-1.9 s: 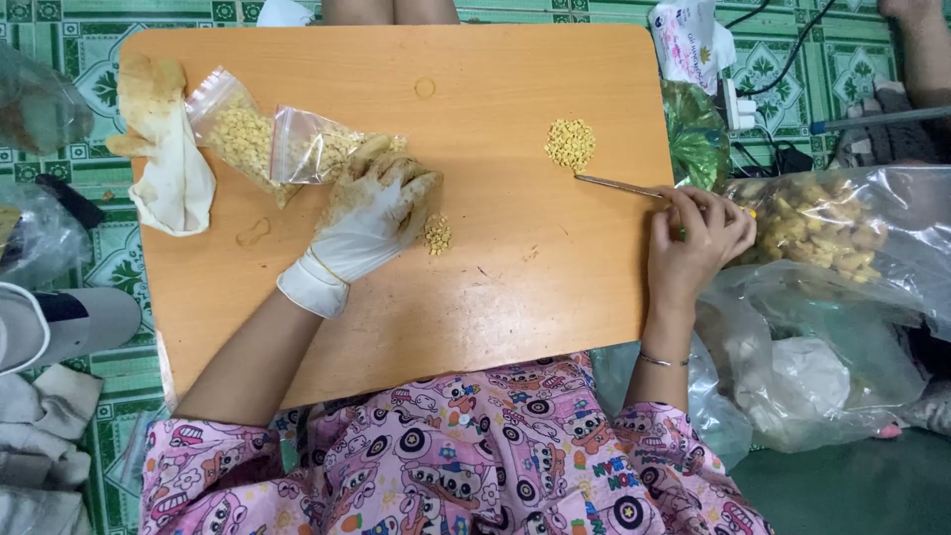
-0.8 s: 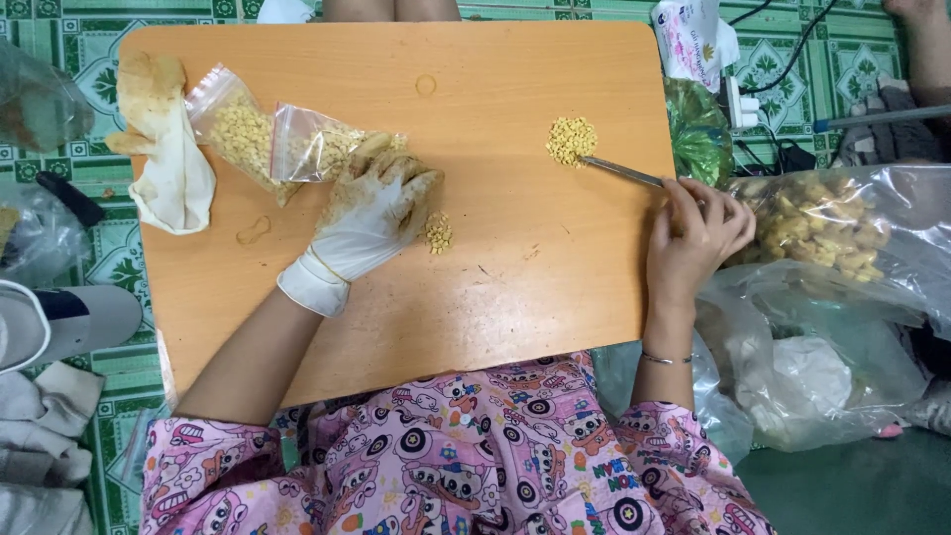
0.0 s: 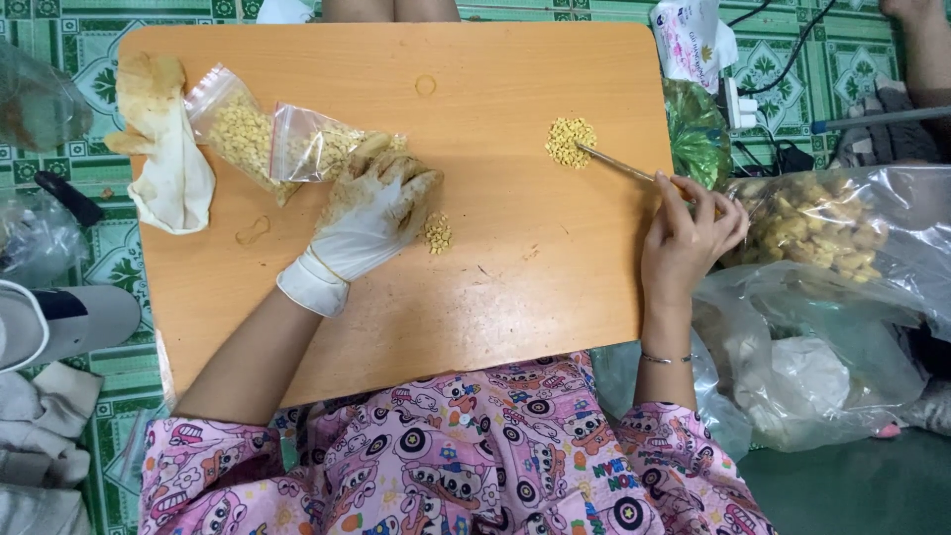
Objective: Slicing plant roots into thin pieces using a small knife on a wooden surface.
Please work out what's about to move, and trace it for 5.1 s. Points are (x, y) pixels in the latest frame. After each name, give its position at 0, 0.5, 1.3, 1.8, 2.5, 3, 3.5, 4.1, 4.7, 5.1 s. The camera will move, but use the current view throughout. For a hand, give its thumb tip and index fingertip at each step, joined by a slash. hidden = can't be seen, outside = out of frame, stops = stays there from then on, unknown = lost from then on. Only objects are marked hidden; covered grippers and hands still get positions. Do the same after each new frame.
small knife with yellow handle: (651, 178) (650, 176) (567, 195) (508, 208) (488, 208) (485, 206) stops
left hand: (420, 193)/(435, 176) (441, 206)/(430, 146) (414, 182)/(413, 146) (415, 195)/(416, 175) (416, 240)/(408, 222) (418, 242)/(410, 225) (421, 216)/(386, 223) (425, 227)/(383, 241) (425, 227)/(390, 236) (413, 239)/(401, 220)
right hand: (671, 196)/(653, 176) (673, 197)/(655, 174) (589, 214)/(581, 198) (527, 212)/(521, 201) (498, 208)/(489, 202) (495, 206)/(488, 200) (494, 202)/(487, 198) (492, 203)/(486, 201) (494, 207)/(487, 201) (488, 202)/(485, 198)

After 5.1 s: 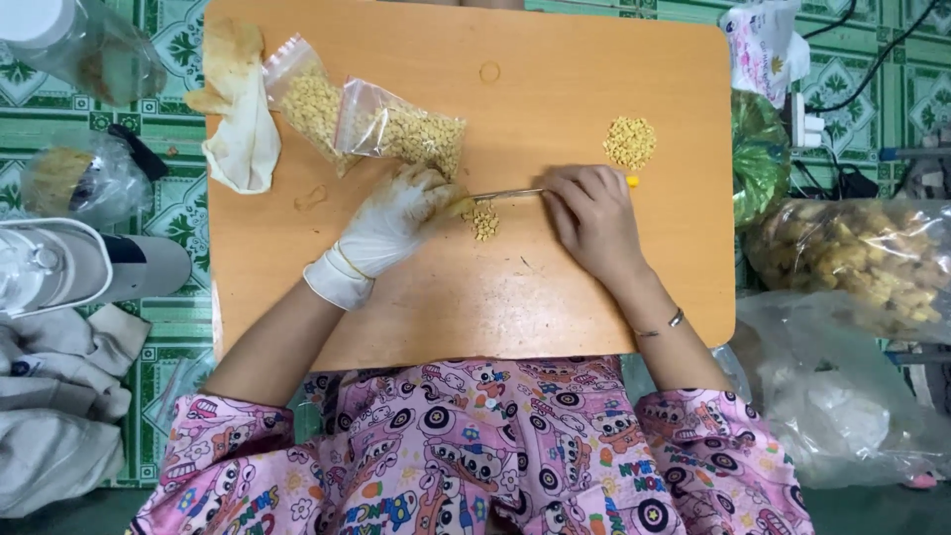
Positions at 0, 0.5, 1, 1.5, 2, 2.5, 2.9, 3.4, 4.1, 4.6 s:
left hand: (461, 221)/(452, 201) (482, 229)/(479, 182) (459, 214)/(463, 177) (464, 200)/(462, 161) (466, 194)/(456, 155) (464, 193)/(450, 138) (477, 199)/(460, 142) (468, 194)/(459, 136) (472, 200)/(465, 140) (466, 195)/(456, 143)
right hand: (542, 191)/(540, 186) (550, 193)/(547, 190) (558, 190)/(553, 191) (555, 194)/(551, 194) (556, 195)/(552, 193) (557, 198)/(549, 188) (561, 199)/(551, 188) (564, 199)/(555, 190) (561, 203)/(551, 188) (568, 197)/(562, 190)

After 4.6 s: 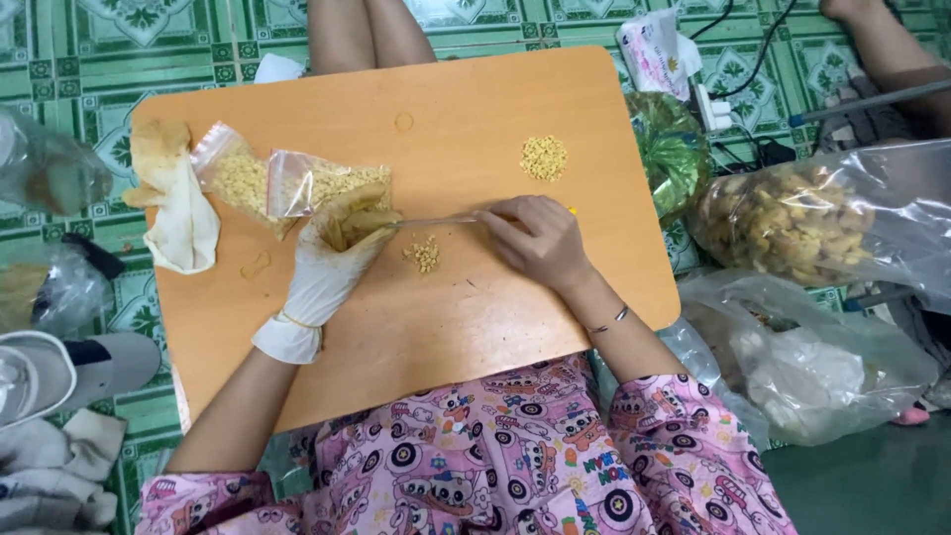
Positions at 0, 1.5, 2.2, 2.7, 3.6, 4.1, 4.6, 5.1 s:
small knife with yellow handle: (477, 218) (486, 223) (484, 199) (526, 199) (589, 201) (584, 201) (630, 196) (589, 202)
left hand: (397, 235)/(379, 190) (403, 242)/(388, 205) (402, 223)/(402, 210) (413, 229)/(398, 211) (529, 149)/(534, 145) (514, 166)/(558, 146) (413, 230)/(412, 213) (432, 272)/(411, 251)
right hand: (491, 220)/(484, 215) (500, 222)/(500, 220) (501, 201)/(494, 194) (546, 215)/(539, 201) (587, 232)/(595, 204) (583, 232)/(592, 205) (620, 222)/(647, 196) (592, 222)/(593, 212)

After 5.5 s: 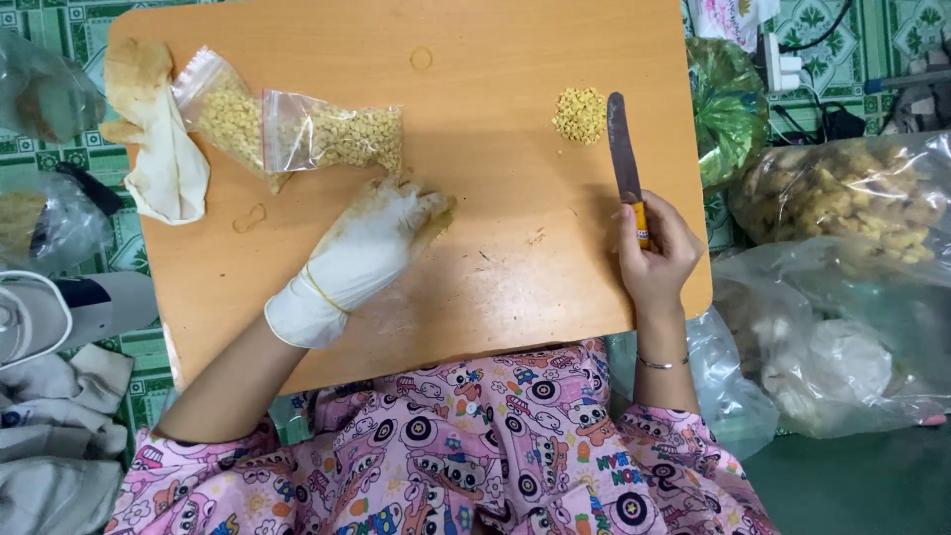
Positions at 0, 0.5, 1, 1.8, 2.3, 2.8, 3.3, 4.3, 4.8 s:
small knife with yellow handle: (627, 178) (568, 199) (533, 239) (522, 247) (528, 251) (531, 242) (597, 180) (597, 189) (597, 189)
left hand: (454, 216)/(432, 223) (475, 195)/(466, 175) (464, 191)/(447, 190) (479, 180)/(465, 147) (472, 182)/(453, 176) (466, 184)/(450, 188) (462, 186)/(443, 192) (463, 185)/(442, 196) (464, 171)/(430, 188)
right hand: (631, 202)/(635, 191) (590, 235)/(586, 211) (554, 278)/(538, 233) (543, 289)/(529, 250) (547, 290)/(538, 250) (550, 281)/(541, 242) (617, 212)/(615, 193) stops

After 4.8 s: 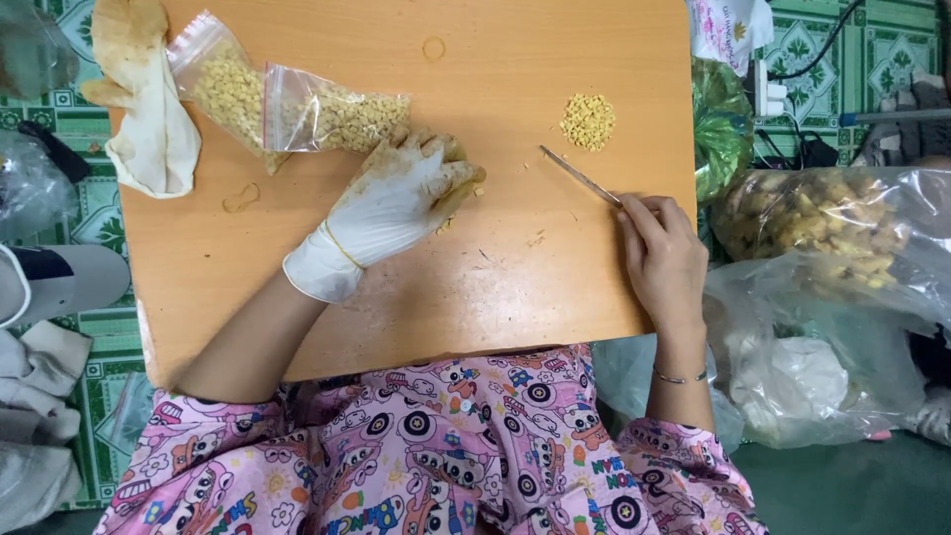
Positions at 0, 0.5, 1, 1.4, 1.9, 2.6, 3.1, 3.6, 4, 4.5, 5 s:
small knife with yellow handle: (606, 195) (607, 192) (608, 189) (611, 198) (632, 207) (629, 213) (626, 220) (643, 218) (631, 235) (583, 221) (593, 218)
left hand: (485, 167)/(448, 182) (478, 182)/(461, 192) (480, 185)/(459, 190) (477, 184)/(456, 191) (479, 186)/(458, 193) (482, 186)/(458, 191) (479, 188)/(459, 194) (479, 189)/(458, 195) (474, 192)/(452, 193) (486, 194)/(458, 194) (491, 202)/(475, 191)
right hand: (623, 212)/(620, 202) (627, 206)/(622, 198) (631, 209)/(627, 195) (637, 216)/(621, 199) (648, 225)/(637, 206) (639, 238)/(640, 213) (643, 238)/(641, 223) (654, 241)/(660, 226) (664, 252)/(645, 244) (601, 248)/(604, 225) (606, 253)/(608, 226)

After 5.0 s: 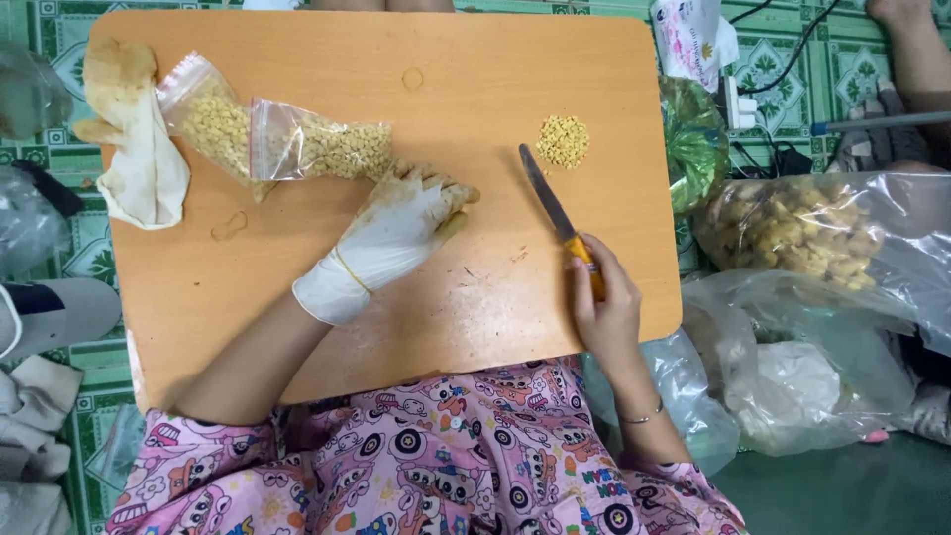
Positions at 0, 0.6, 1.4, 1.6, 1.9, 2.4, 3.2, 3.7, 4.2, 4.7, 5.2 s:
small knife with yellow handle: (565, 229) (511, 255) (504, 257) (503, 257) (506, 257) (509, 258) (498, 258) (499, 261) (488, 252) (495, 246) (497, 253)
left hand: (469, 216)/(452, 207) (453, 216)/(459, 193) (458, 224)/(440, 210) (453, 220)/(441, 213) (450, 200)/(439, 204) (467, 216)/(462, 194) (457, 211)/(438, 204) (451, 214)/(443, 203) (454, 214)/(443, 204) (478, 203)/(479, 186) (485, 216)/(468, 194)
right hand: (579, 261)/(579, 235) (536, 304)/(525, 257) (533, 306)/(517, 260) (534, 309)/(513, 260) (541, 309)/(512, 257) (539, 303)/(516, 255) (531, 312)/(512, 262) (517, 308)/(506, 258) (504, 299)/(498, 250) (508, 296)/(503, 244) (509, 313)/(501, 260)

